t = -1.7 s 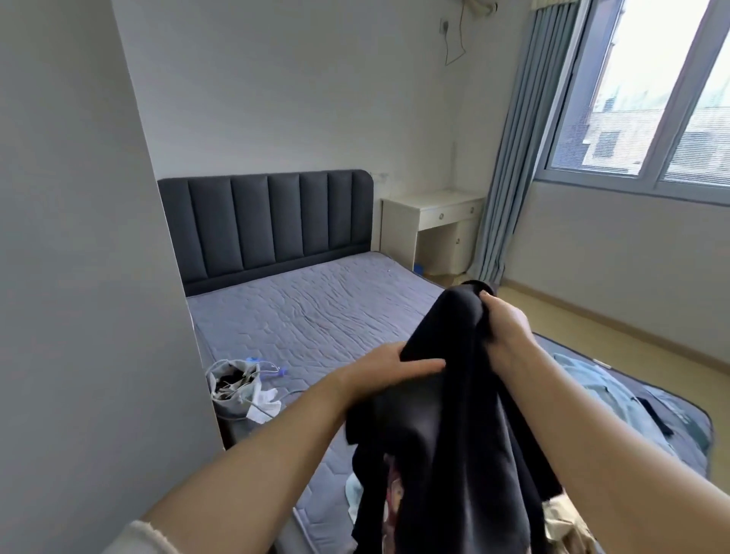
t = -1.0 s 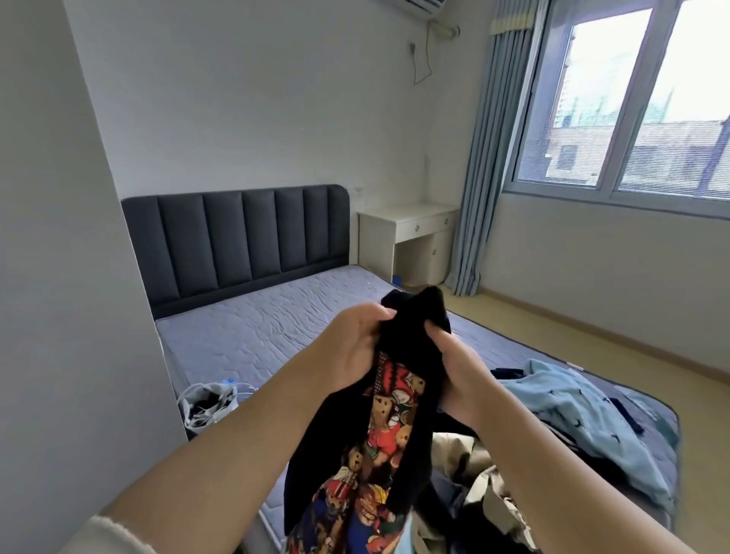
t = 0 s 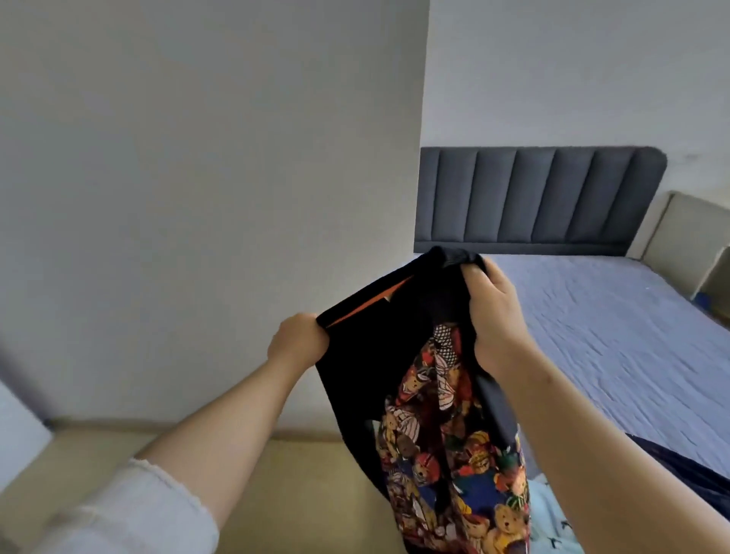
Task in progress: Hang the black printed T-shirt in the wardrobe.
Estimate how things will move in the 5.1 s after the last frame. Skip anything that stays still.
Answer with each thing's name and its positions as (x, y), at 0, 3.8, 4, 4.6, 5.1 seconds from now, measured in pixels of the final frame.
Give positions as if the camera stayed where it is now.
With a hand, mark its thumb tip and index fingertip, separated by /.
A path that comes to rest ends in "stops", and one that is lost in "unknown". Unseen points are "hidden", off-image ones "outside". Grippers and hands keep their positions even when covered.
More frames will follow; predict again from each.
black T-shirt with teddy bear print: (422, 394) hidden hidden outside outside

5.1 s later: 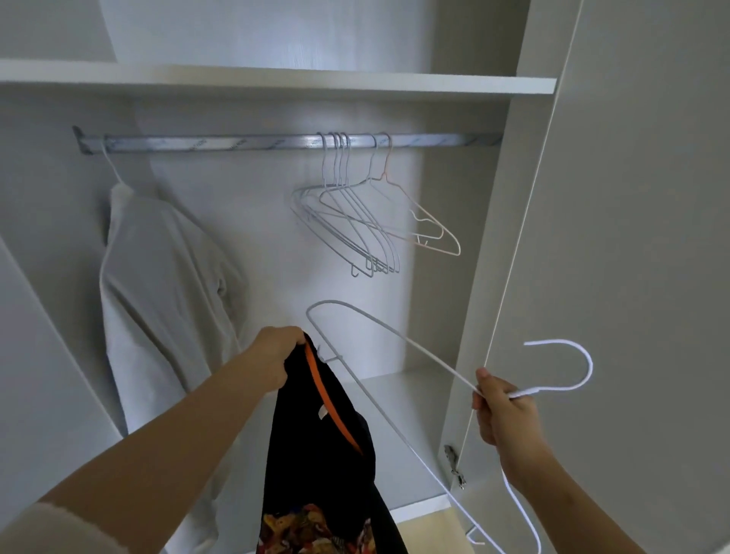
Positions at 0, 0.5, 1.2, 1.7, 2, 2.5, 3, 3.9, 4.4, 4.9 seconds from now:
black T-shirt with teddy bear print: (319, 468) (312, 462) (320, 472) (344, 480) (333, 486) (325, 465) (353, 459) (297, 443) (271, 437) (310, 478)
white wire hanger: (433, 406) (433, 410) (447, 416) (462, 426) (448, 424) (402, 431) (431, 390) (334, 296) (248, 328) (326, 351)
left hand: (302, 349)/(307, 348) (297, 329)/(288, 336) (329, 335)/(331, 339) (331, 337)/(336, 347) (340, 335)/(339, 349) (417, 353)/(408, 379) (404, 324)/(379, 324) (280, 257)/(275, 268) (197, 305)/(188, 310) (286, 337)/(293, 320)
right hand: (478, 371)/(481, 407) (469, 378)/(481, 419) (459, 359)/(470, 399) (435, 349)/(455, 396) (455, 363)/(465, 409) (415, 365)/(420, 396) (429, 296)/(433, 321) (399, 444)/(427, 450) (431, 369)/(443, 355) (362, 343)/(395, 347)

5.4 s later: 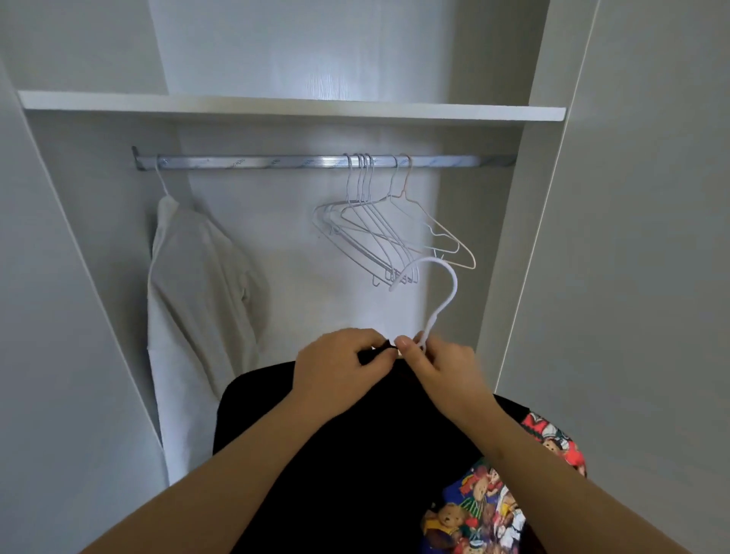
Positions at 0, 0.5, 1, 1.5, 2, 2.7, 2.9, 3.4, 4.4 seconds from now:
black T-shirt with teddy bear print: (376, 463) (399, 463) (368, 442) (366, 440) (349, 406) (247, 274) (231, 269) (213, 292) (255, 341)
white wire hanger: (416, 354) (438, 361) (399, 325) (393, 319) (353, 303) (234, 198) (217, 189) (199, 206) (202, 217)
left hand: (396, 341)/(388, 349) (393, 337)/(388, 330) (349, 308)/(344, 315) (341, 309)/(337, 317) (279, 304)/(284, 293) (173, 236)/(175, 235) (172, 246)/(175, 244) (159, 258)/(172, 247) (254, 301)/(259, 297)
right hand: (396, 333)/(409, 363) (431, 331)/(467, 368) (478, 324)/(481, 341) (419, 332)/(434, 342) (380, 316)/(383, 336) (257, 222)/(247, 224) (232, 210)/(226, 209) (205, 230)/(198, 226) (298, 306)/(294, 306)

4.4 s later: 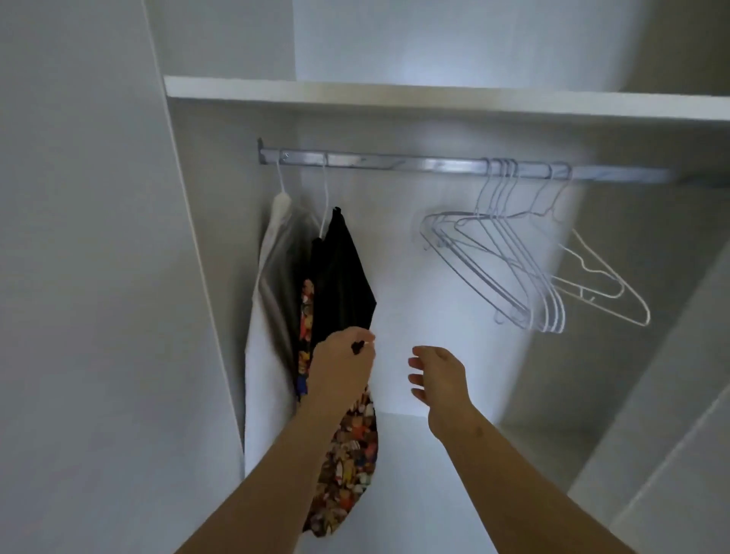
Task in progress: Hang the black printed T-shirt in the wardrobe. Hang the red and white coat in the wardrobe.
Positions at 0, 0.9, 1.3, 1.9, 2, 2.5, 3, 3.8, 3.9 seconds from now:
left hand: (366, 336)/(371, 330) outside unknown
right hand: (416, 349)/(410, 349) outside unknown

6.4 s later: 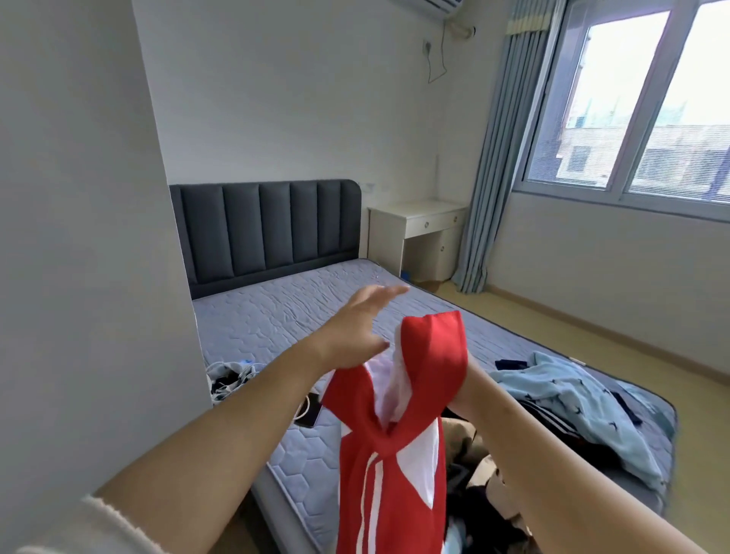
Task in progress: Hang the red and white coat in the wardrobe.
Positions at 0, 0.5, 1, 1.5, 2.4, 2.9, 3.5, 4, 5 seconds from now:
red and white zip coat: (394, 434) (355, 437) (313, 416) (211, 481) hidden hidden hidden hidden hidden
left hand: (388, 337)/(411, 286) (358, 310)/(352, 317) (294, 255)/(298, 244) (148, 354)/(157, 352) unknown
right hand: (422, 353)/(418, 342) (392, 329)/(382, 321) (339, 354)/(356, 316) (259, 370)/(246, 377) unknown

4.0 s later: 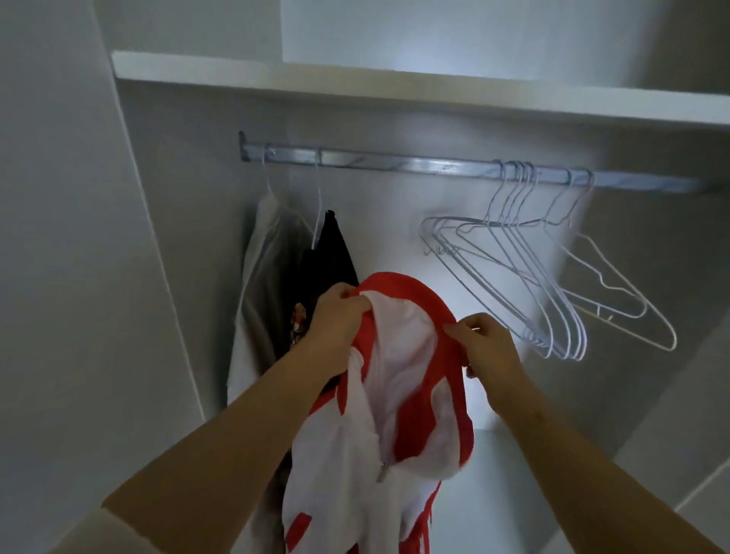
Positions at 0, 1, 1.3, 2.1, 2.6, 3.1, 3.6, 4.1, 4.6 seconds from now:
red and white zip coat: (382, 417) (375, 376) (362, 372) (462, 485) outside outside outside outside outside
white wire hanger: (490, 274) (474, 269) (457, 277) (602, 401) outside outside outside outside outside
left hand: (367, 298)/(370, 295) (361, 271)/(358, 270) (353, 272)/(355, 268) (484, 359)/(513, 357) (562, 457)/(563, 454) (640, 486)/(648, 498) outside outside outside
right hand: (444, 325)/(453, 332) (492, 263)/(484, 272) (467, 284)/(466, 293) (615, 517)/outside outside outside outside outside outside

